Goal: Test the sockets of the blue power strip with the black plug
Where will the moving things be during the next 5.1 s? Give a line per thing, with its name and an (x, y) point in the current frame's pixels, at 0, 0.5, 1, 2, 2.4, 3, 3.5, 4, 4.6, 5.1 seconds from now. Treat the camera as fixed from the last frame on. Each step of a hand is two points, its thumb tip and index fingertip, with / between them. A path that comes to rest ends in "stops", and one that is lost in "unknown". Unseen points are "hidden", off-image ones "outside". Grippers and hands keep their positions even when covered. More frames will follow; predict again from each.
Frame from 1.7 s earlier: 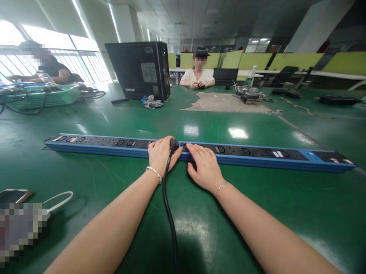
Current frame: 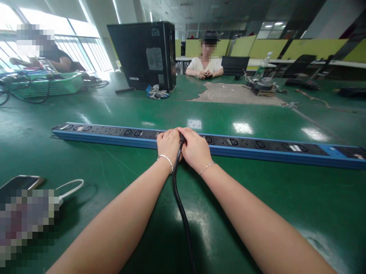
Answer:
black plug with power cord: (182, 139) (193, 136) (228, 137) (223, 139) stops
left hand: (181, 141)/(182, 134) (188, 137)/(184, 133) (191, 138)/(184, 134) (189, 138)/(185, 134) (189, 138)/(185, 134) (189, 137)/(185, 134) (198, 144)/(197, 134) (199, 146)/(200, 137) stops
right hand: (184, 141)/(176, 130) (195, 137)/(189, 125) (233, 138)/(229, 130) (221, 141)/(216, 132) (221, 143)/(217, 132) (221, 145)/(218, 133) (219, 140)/(219, 131) (219, 141)/(217, 133) (219, 139)/(221, 133) (223, 136)/(224, 130)

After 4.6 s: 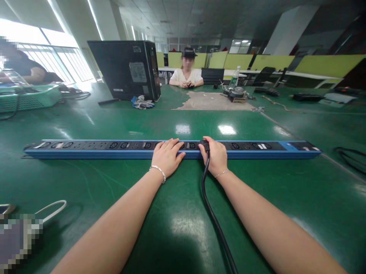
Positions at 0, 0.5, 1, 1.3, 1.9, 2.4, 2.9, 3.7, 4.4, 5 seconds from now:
black plug with power cord: (205, 145) (205, 144) (234, 142) (252, 141) (250, 143) (249, 144) (250, 144) (250, 144) (283, 143) (280, 142)

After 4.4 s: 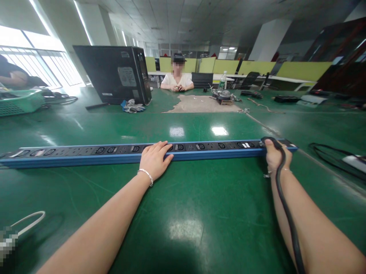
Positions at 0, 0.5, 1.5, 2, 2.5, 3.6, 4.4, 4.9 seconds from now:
black plug with power cord: (265, 142) (262, 141) (275, 141) (283, 141) (273, 141) (278, 139) (264, 141) (262, 141)

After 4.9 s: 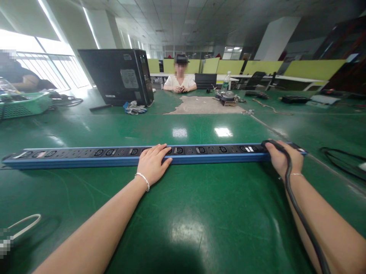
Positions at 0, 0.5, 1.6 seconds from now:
black plug with power cord: (266, 144) (266, 145) (278, 141)
right hand: (268, 145)/(271, 142) (269, 146)/(272, 145) (280, 143)/(277, 143)

